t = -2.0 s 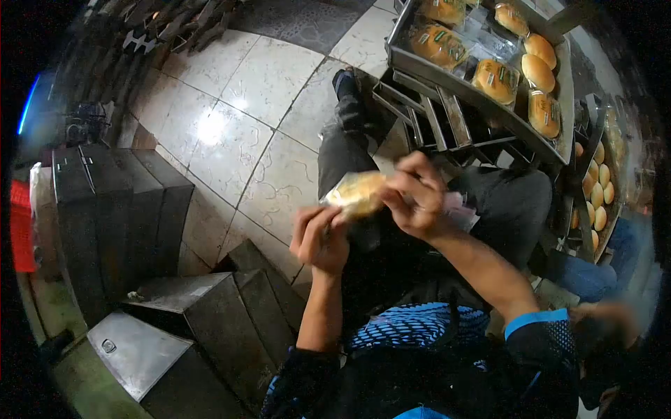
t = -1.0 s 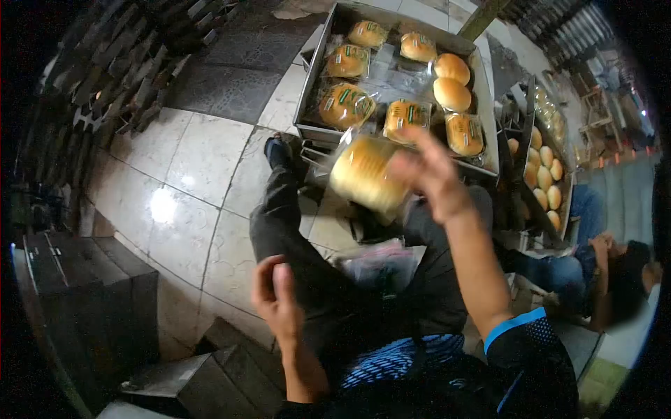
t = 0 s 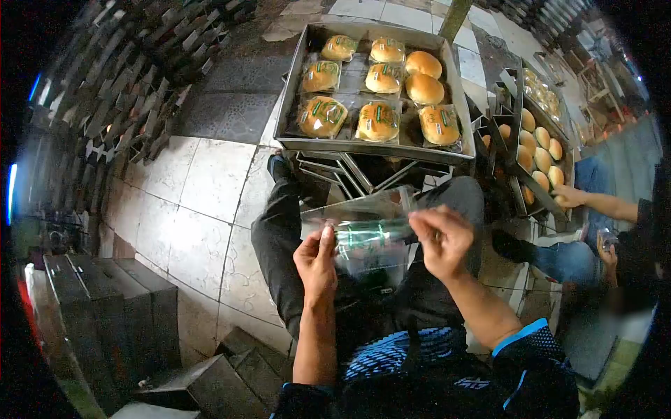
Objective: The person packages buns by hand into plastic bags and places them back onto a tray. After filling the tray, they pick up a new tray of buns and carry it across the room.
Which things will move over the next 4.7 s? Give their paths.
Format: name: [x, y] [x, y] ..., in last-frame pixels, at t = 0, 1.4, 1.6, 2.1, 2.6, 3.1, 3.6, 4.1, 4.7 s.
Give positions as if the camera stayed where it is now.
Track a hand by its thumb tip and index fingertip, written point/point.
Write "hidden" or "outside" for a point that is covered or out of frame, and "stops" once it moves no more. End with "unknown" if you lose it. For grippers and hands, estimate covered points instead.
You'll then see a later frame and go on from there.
round golden bun: [424, 64] [379, 174] [346, 239] [298, 298] [280, 244] [294, 249] [296, 260] [308, 241] [281, 254]
clear plastic bag with green print: [362, 230] [313, 214] [328, 240] [292, 279] [285, 243] [303, 261] [305, 277] [319, 238] [291, 258]
left hand: [327, 231]/[331, 231] [275, 227]/[282, 229] [284, 242]/[290, 239] [244, 365]/[234, 259] [246, 275]/[273, 233] [260, 272]/[288, 245] [253, 301]/[252, 290] [269, 246]/[255, 232] [250, 284]/[248, 274]
right hand: [413, 220]/[415, 215] [407, 158]/[385, 147] [370, 243]/[354, 222] [355, 333]/[321, 336] [344, 324]/[334, 316] [332, 282]/[327, 265] [314, 272]/[311, 261] [302, 218]/[297, 221] [297, 246]/[299, 241]

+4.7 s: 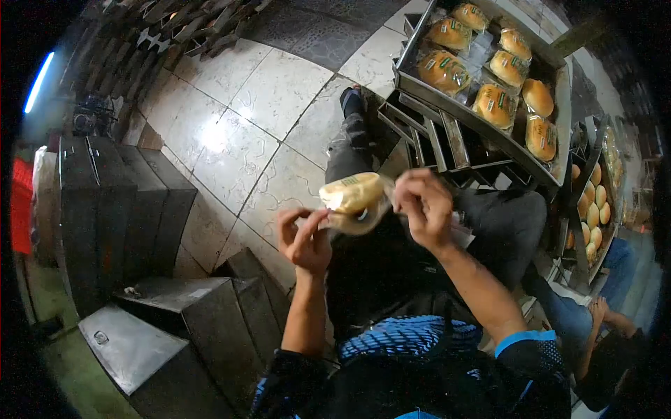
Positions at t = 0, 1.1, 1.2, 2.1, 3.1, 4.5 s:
round golden bun: [351, 194] [344, 204] [375, 188] [546, 70] stops
round golden bun: [538, 97] [538, 97] [538, 97] [538, 97] [541, 98] [419, 201]
clear plastic bag with green print: [353, 201] [344, 204] [373, 187] [546, 70] stops
clear plastic bag with green print: hidden hidden hidden [440, 221] [420, 200] [410, 207]
left hand: [314, 218]/[319, 208] [308, 196]/[317, 198] [302, 190]/[313, 185] [456, 234]/[446, 220] [366, 166]/[373, 168] [409, 202]/[414, 187]
right hand: [395, 196]/[397, 191] [369, 219]/[364, 181] [405, 207]/[408, 166] [473, 231]/[475, 223] [529, 84]/[540, 82] [415, 300]/[414, 291]

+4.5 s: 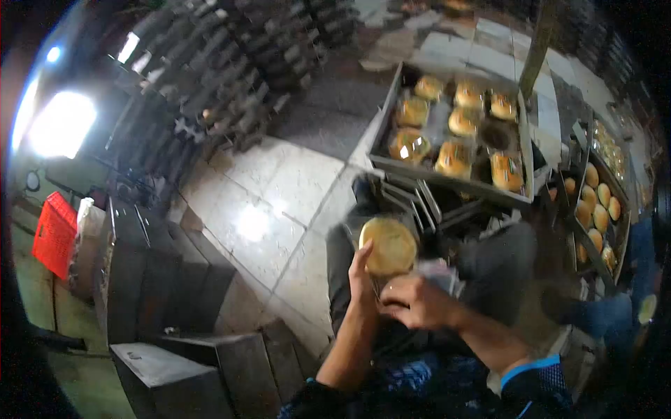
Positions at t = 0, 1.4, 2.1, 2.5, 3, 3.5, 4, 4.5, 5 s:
round golden bun: [387, 247] [358, 248] [344, 271] [500, 148] [508, 133] stops
clear plastic bag with green print: [386, 255] [360, 250] [345, 273] [501, 149] [508, 133] stops
stack of empty plastic bags: [436, 278] [436, 278] [436, 278] [436, 278] [436, 278] [436, 278] [440, 273] [434, 285] [430, 326]
left hand: [366, 244]/[380, 237] [330, 240]/[329, 243] [313, 259]/[318, 261] [346, 252]/[344, 254] [412, 228]/[398, 216] [422, 261]/[422, 255] [420, 287]/[407, 273] [413, 280]/[411, 279] [421, 323]/[422, 305]
right hand: [388, 317]/[384, 310] [340, 226]/[349, 227] [355, 269]/[343, 247] [507, 141]/[508, 152] [500, 279]/[505, 273] [489, 287]/[492, 282] [496, 272]/[500, 267] [495, 244]/[496, 243] [473, 234]/[476, 233]

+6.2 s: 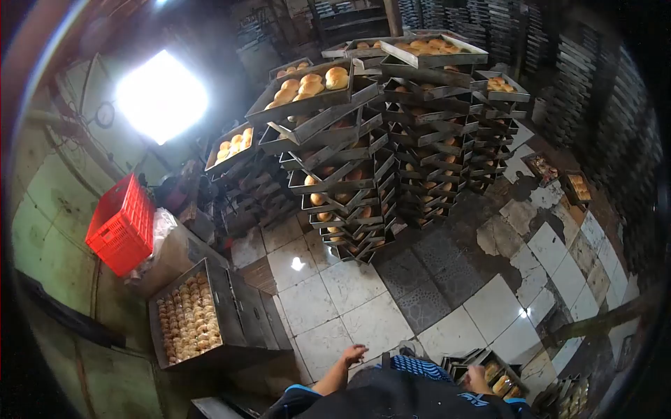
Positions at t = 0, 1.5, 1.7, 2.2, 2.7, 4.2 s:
stacked metal trays of unwrapped buns: [306, 92] [312, 92] [331, 100] [481, 155] [572, 176] [598, 136]
left hand: [369, 348]/[366, 347] [252, 98]/[261, 98] [247, 106]/[257, 106] [378, 124]/[386, 129] [521, 125]/[523, 134] [586, 116]/[586, 122]
right hand: [470, 366]/[467, 370] [362, 94]/[363, 107] [389, 117]/[384, 127] [534, 232]/[519, 231] [587, 251]/[577, 248] [611, 171]/[608, 170]

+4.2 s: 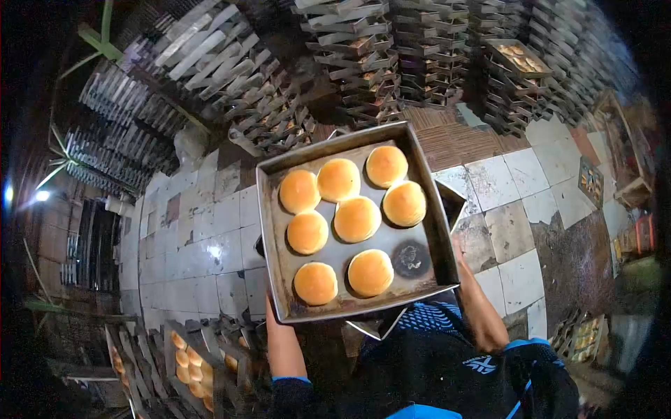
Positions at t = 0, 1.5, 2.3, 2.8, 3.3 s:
stacked metal trays of unwrapped buns: [354, 222] [379, 176] [379, 176] hidden hidden
left hand: [290, 251]/[302, 248] [378, 239]/[381, 244] [443, 405]/[446, 402] outside outside
right hand: [444, 236]/[435, 237] [447, 234]/[446, 238] [415, 312]/[413, 307] [374, 362]/[378, 356] outside

